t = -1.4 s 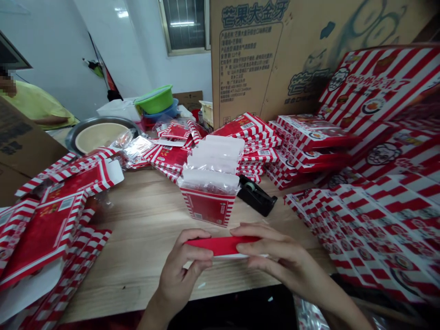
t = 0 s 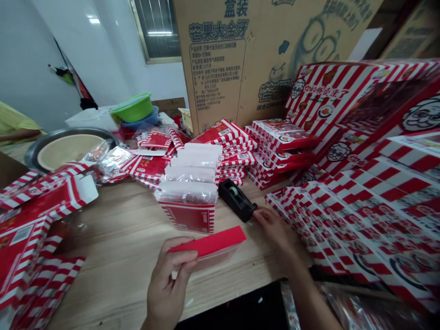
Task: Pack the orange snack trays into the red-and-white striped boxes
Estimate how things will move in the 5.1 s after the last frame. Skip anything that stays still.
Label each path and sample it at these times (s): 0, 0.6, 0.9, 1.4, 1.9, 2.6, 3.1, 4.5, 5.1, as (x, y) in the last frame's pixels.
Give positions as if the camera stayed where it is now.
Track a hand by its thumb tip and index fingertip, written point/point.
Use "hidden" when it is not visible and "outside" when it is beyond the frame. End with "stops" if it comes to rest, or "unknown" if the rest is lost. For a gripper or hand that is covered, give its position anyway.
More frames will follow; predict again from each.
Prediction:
red-and-white striped box: (208, 246) (223, 242) (226, 242) (112, 306) (102, 293) stops
red-and-white striped box: (188, 214) (188, 214) (188, 214) (188, 214) (203, 226) (207, 239) (205, 240) (208, 242) (220, 236)
left hand: (190, 256)/(196, 256) (210, 268)/(216, 265) (214, 273)/(229, 249) (95, 258)/(104, 243) (175, 212)/(177, 204) (168, 239)/(184, 215) (186, 237)/(198, 239) (189, 243)/(196, 237) (206, 250)/(214, 242)
right hand: (253, 212)/(254, 216) (258, 251)/(274, 215) (226, 249)/(252, 215) (226, 227)/(224, 216) (222, 225)/(224, 207) (230, 224)/(224, 218) (224, 227)/(225, 225) (250, 203)/(251, 207) (261, 220)/(260, 226)

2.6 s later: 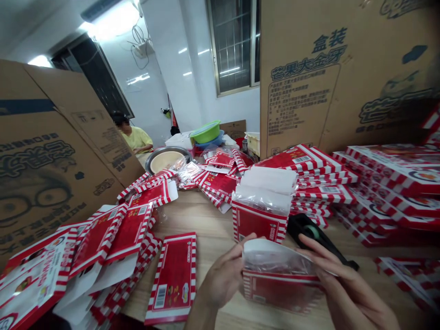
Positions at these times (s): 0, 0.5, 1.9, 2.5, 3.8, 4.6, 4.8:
red-and-white striped box: (280, 277) (277, 276) (279, 281) (296, 281) (176, 272) stops
red-and-white striped box: (260, 223) (260, 223) (260, 223) (260, 223) (260, 240) (298, 311) (297, 315)
left hand: (243, 255)/(256, 238) (258, 262)/(275, 270) (259, 270)/(267, 267) (282, 288)/(293, 284) (221, 232)/(214, 212) (250, 276)/(260, 256) (254, 279)/(269, 287)
right hand: (316, 271)/(306, 260) (309, 271)/(311, 270) (345, 258)/(346, 265) (374, 293)/(371, 302) (282, 242)/(291, 219) (339, 307)/(324, 276) (329, 319)/(328, 327)

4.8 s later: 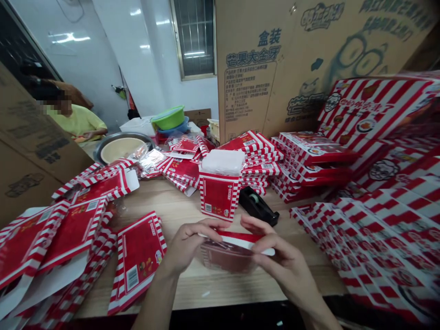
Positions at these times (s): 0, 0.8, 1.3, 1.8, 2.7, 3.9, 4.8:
red-and-white striped box: (232, 250) (232, 247) (235, 250) (241, 243) (240, 236) (147, 249) (147, 249)
red-and-white striped box: (219, 195) (219, 195) (219, 195) (219, 195) (219, 195) (237, 245) (244, 257)
left hand: (209, 239)/(219, 241) (208, 253)/(219, 247) (210, 251)/(218, 249) (221, 256)/(225, 250) (234, 251)/(242, 231) (210, 218)/(213, 217) (216, 253)/(227, 231)
right hand: (255, 249)/(254, 254) (253, 263)/(243, 258) (268, 207)/(271, 213) (275, 220)/(280, 229) (246, 245)/(256, 226) (261, 249)/(272, 226) (277, 259)/(275, 259)

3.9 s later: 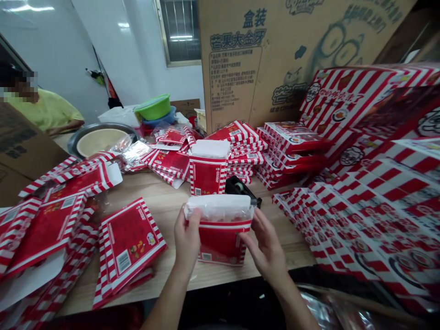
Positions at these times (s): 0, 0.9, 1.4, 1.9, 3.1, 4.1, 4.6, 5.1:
red-and-white striped box: (220, 231) (225, 241) (228, 236) (224, 231) (224, 226) (223, 214) (129, 234) (129, 234)
red-and-white striped box: (208, 175) (208, 175) (208, 175) (208, 175) (208, 175) (208, 175) (208, 180) (214, 219)
left hand: (195, 207)/(198, 206) (198, 239)/(210, 219) (213, 242)/(219, 248) (205, 236)/(216, 231) (207, 231)/(215, 224) (215, 224)/(224, 208) (112, 201)/(110, 200) (197, 200)/(192, 188)
right hand: (243, 233)/(253, 211) (256, 241)/(253, 241) (243, 240)/(241, 228) (245, 239)/(238, 229) (258, 206)/(261, 210) (236, 211)/(237, 203) (218, 184)/(223, 176) (234, 226)/(235, 212)

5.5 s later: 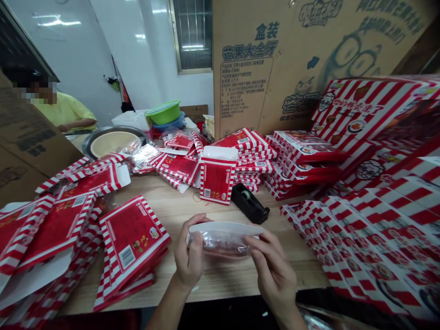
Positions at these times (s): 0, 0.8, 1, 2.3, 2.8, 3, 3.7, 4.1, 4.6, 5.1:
red-and-white striped box: (225, 241) (225, 240) (225, 240) (218, 233) (223, 229) (222, 231) (228, 238) (230, 238) (238, 233) (249, 247)
left hand: (198, 230)/(204, 217) (201, 235)/(212, 249) (201, 243)/(213, 256) (206, 242)/(209, 239) (208, 239)/(209, 233) (208, 232)/(208, 227) (210, 241)/(210, 241) (212, 240)/(213, 241) (224, 243)/(227, 240) (236, 260)/(256, 243)
right hand: (253, 246)/(247, 236) (258, 251)/(252, 225) (246, 238)/(242, 231) (240, 253)/(234, 247) (251, 234)/(246, 234) (244, 250)/(242, 239) (270, 218)/(257, 215) (266, 210)/(265, 213) (273, 221)/(275, 228) (253, 242)/(257, 273)

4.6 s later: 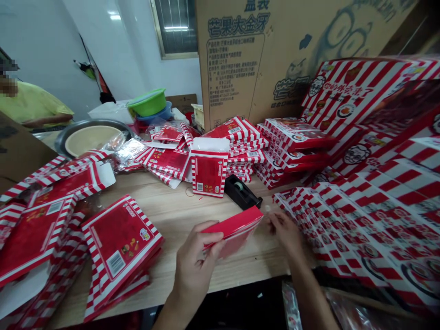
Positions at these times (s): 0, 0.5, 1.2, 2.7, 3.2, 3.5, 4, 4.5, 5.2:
red-and-white striped box: (232, 229) (245, 244) (122, 250) (108, 246) stops
red-and-white striped box: (209, 171) (209, 171) (208, 171) (217, 241) (215, 238) (216, 238) (217, 236) (216, 238) (220, 233)
left hand: (218, 240)/(222, 237) (231, 256)/(252, 238) (98, 208)/(99, 197) (197, 238)/(206, 251) (192, 238)/(199, 236) (195, 238)/(200, 240) (196, 251)/(202, 246) (194, 246)/(200, 246) (197, 242)/(202, 242)
right hand: (267, 210)/(268, 217) (248, 237)/(254, 267) (225, 174)/(231, 167) (244, 244)/(247, 250) (230, 234)/(229, 234) (236, 247)/(232, 240) (236, 251)/(230, 239) (237, 258)/(230, 247) (262, 202)/(261, 205)

